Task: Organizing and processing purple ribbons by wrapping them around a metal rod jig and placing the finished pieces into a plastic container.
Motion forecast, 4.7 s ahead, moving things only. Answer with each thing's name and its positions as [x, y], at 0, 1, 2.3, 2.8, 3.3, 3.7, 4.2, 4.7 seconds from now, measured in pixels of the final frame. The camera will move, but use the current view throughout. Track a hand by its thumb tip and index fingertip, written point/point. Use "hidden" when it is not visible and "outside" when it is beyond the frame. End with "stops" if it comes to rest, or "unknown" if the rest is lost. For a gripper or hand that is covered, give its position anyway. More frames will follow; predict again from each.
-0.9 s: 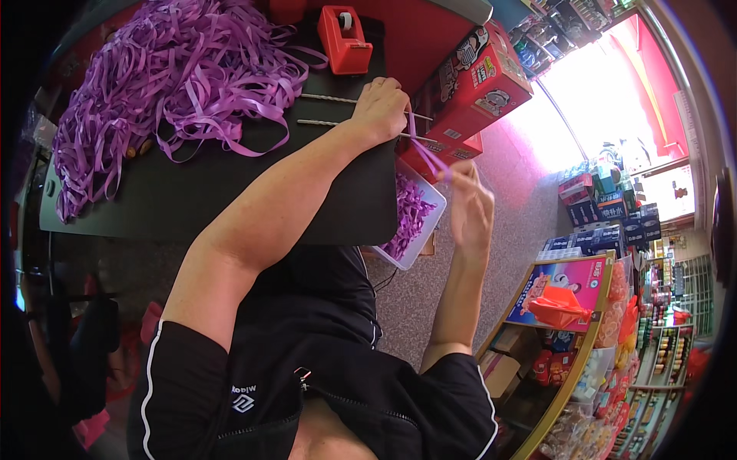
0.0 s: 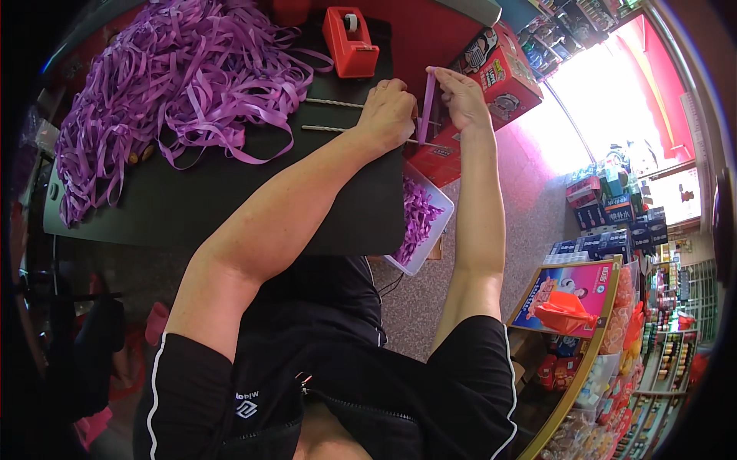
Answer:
purple ribbon strip: [427, 108] [415, 129] [422, 133] [418, 131] hidden hidden hidden [419, 137]
left hand: [403, 116]/[411, 113] [400, 115]/[415, 111] [419, 97]/[422, 88] [419, 87]/[427, 111] [410, 83]/[426, 103] [410, 90]/[447, 96] [399, 85]/[421, 107] [403, 87]/[439, 93]
right hand: [436, 71]/[428, 69] [412, 110]/[401, 108] [440, 122]/[423, 151] [449, 121]/[421, 148] [411, 44]/[403, 51] [365, 26]/[369, 36] [387, 38]/[390, 45] [380, 56]/[379, 63]

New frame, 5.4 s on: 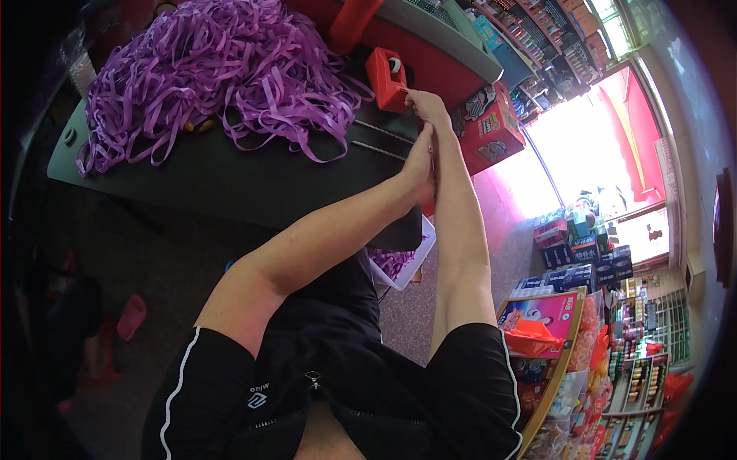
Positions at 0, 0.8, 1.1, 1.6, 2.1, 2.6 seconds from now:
left hand: [428, 123]/[455, 130] [439, 139]/[438, 146] [439, 148]/[437, 149] [441, 149]/[439, 149] [430, 138]/[432, 144] [431, 136]/[432, 143]
right hand: [406, 92]/[403, 102] [452, 149]/[443, 158] [448, 147]/[437, 157] [453, 154]/[442, 153] [440, 158]/[435, 159] [431, 160]/[429, 163]

